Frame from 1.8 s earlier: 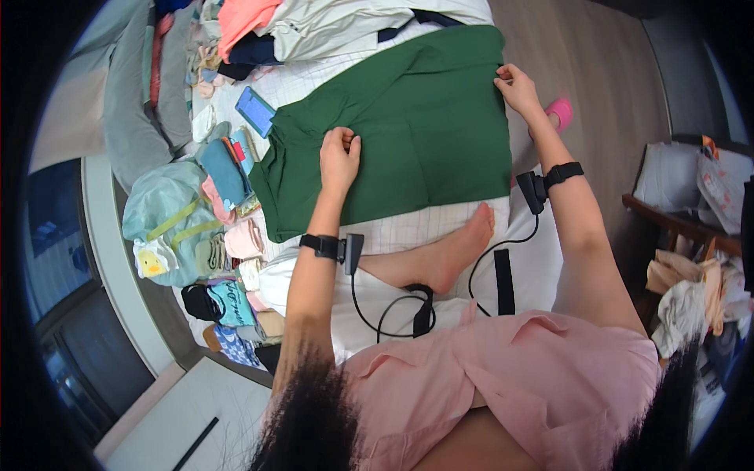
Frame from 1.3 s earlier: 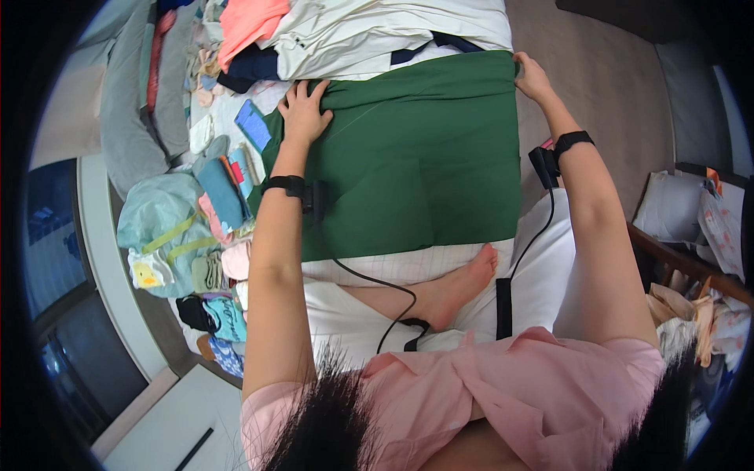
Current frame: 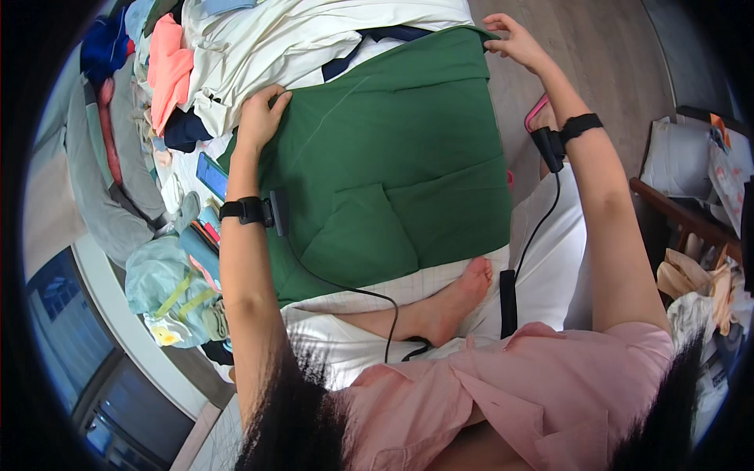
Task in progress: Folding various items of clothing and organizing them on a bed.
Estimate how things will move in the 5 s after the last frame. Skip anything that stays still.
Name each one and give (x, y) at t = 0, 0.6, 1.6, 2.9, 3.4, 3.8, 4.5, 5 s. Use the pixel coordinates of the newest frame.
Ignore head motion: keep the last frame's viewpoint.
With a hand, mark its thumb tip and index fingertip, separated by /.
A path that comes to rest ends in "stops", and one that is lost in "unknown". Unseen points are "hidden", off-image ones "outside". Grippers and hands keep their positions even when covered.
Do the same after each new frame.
dark green shirt: (383, 165) (384, 160) (383, 165) (324, 245) (312, 256) (315, 260) (327, 241) (332, 239)
left hand: (293, 95)/(284, 94) (285, 115)/(280, 108) (259, 109)/(251, 110) (287, 246)/(289, 238) (245, 214)/(272, 208) (263, 217)/(267, 216) (247, 214)/(241, 204) (247, 209)/(253, 201)
right hand: (489, 42)/(486, 23) (514, 42)/(517, 42) (511, 24)/(509, 24) (305, 286)/(270, 259) (318, 292)/(304, 286) (367, 310)/(353, 309) (337, 307)/(327, 306) (352, 312)/(343, 311)

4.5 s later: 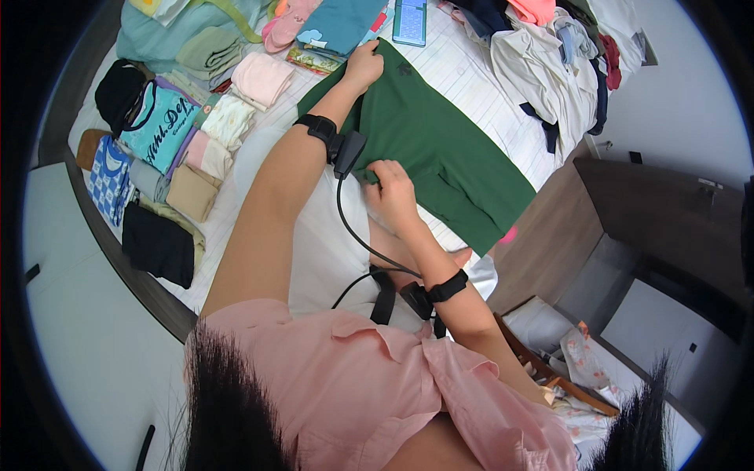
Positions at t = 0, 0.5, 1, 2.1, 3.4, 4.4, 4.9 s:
dark green shirt: (430, 144) (435, 147) (441, 155) (446, 161) (450, 147) (446, 151) (450, 155)
left hand: (382, 53)/(378, 42) (392, 54)/(392, 55) (368, 47)/(363, 39) (397, 64)/(391, 56) (405, 58)/(402, 58) (431, 89)/(415, 86) (422, 79)/(411, 82)
right hand: (375, 183)/(373, 174) (372, 200)/(369, 192) (524, 214)/(523, 210) (544, 230)/(548, 220) (419, 223)/(417, 211) (528, 184)/(526, 185) (492, 185)/(497, 185)

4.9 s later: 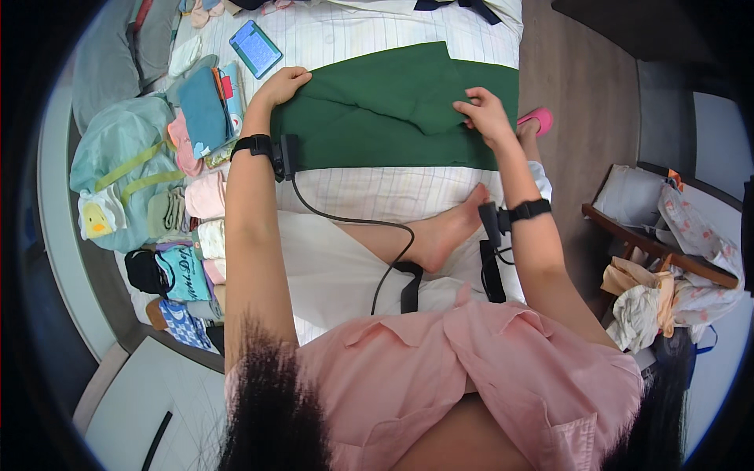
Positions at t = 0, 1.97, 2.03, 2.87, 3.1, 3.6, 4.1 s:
dark green shirt: (395, 112) (428, 108) (424, 108) (425, 107) (432, 107) (419, 104) (406, 112)
right hand: (456, 105)/(466, 99) (438, 127)/(437, 126) (436, 124)/(434, 126) (450, 164)/(448, 167) (526, 138)/(522, 139) (487, 125)/(479, 133) (486, 133)/(491, 133)

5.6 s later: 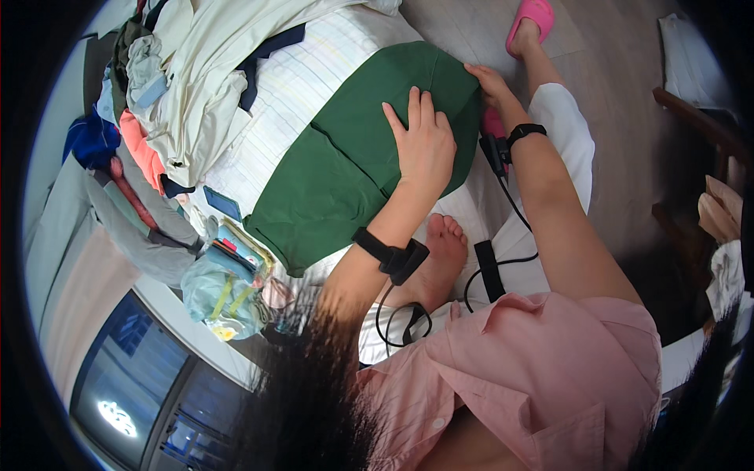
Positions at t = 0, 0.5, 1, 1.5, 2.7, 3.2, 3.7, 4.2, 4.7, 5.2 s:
dark green shirt: (365, 147) (351, 153) (358, 164) (348, 159) (327, 178) (324, 190) (324, 191) (327, 195) (330, 175) (337, 176)
left hand: (442, 133)/(436, 121) (458, 142)/(457, 122) (429, 155)/(404, 120) (423, 126)/(377, 104) (293, 205)/(283, 195) (293, 205)/(286, 195) (294, 205)/(287, 196) (293, 205)/(287, 196) (281, 201)/(283, 196) (276, 208)/(280, 204)
right hand: (464, 64)/(460, 71) (457, 70)/(445, 89) (453, 73)/(441, 86) (572, 54)/(544, 24) (239, 197)/(225, 194) (235, 172)/(219, 175) (239, 179)/(229, 186) (240, 187)/(233, 194) (302, 94)/(294, 86) (344, 80)/(347, 75)

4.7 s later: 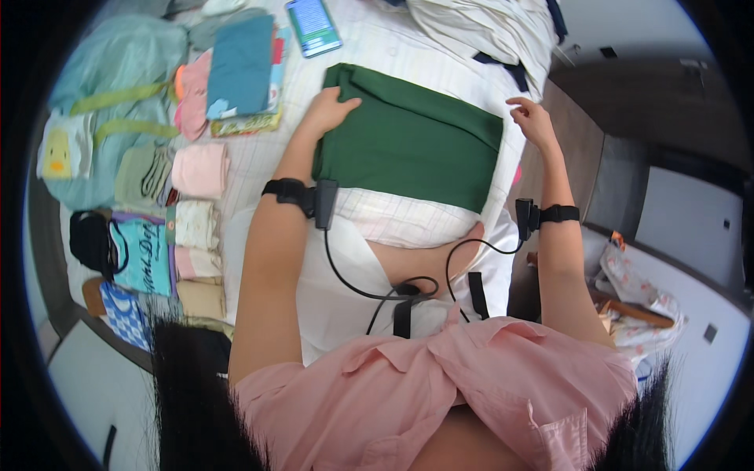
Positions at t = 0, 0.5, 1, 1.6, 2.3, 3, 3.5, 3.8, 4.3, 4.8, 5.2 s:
left hand: (358, 101)/(345, 98) (350, 99)/(340, 100) (353, 104)/(334, 97) (308, 66)/(307, 39) (307, 72)/(297, 46) (489, 121)/(486, 118) (467, 152)/(485, 128) (361, 110)/(350, 80) (414, 129)/(417, 99) (403, 118)/(399, 88) (440, 133)/(431, 103)
right hand: (513, 112)/(509, 101) (495, 121)/(496, 121) (483, 176)/(486, 174) (491, 186)/(490, 183) (489, 187)/(489, 182) (466, 195)/(469, 201) (488, 166)/(494, 157) (468, 121)/(474, 105) (448, 108)/(452, 99) (493, 127)/(500, 131) (478, 155)/(475, 153)

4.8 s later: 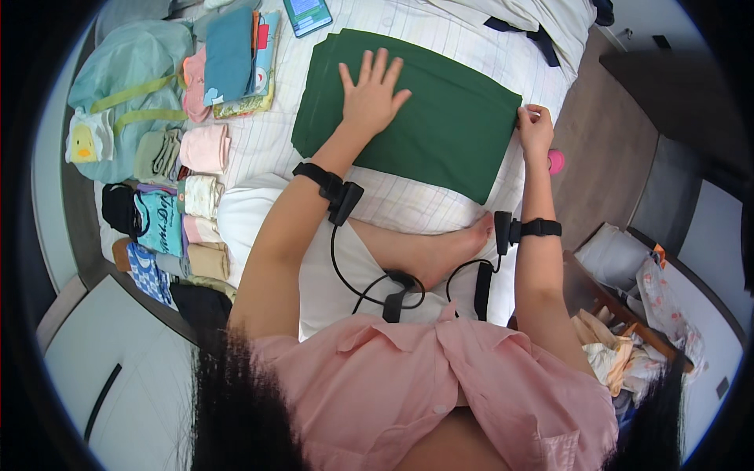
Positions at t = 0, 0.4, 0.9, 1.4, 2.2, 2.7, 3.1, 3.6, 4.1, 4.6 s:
dark green shirt: (406, 114) (406, 116) (451, 121) (415, 110) (427, 100) (409, 86) (406, 95) stops
left hand: (406, 91)/(399, 59) (446, 107)/(436, 74) (504, 132)/(497, 104) (383, 86)/(393, 87) (437, 101)/(419, 71) (370, 80)/(385, 81) (371, 85)/(374, 81) (429, 89)/(422, 56) (377, 54)/(379, 61) (389, 67)/(372, 55)
right hand: (518, 105)/(528, 109) (497, 135)/(495, 133) (552, 139)/(551, 129) (373, 104)/(390, 84) (433, 103)/(438, 88) (378, 156)/(378, 128) (455, 145)/(475, 123) (431, 173)/(435, 156) (443, 173)/(440, 165) (451, 154)/(455, 145)

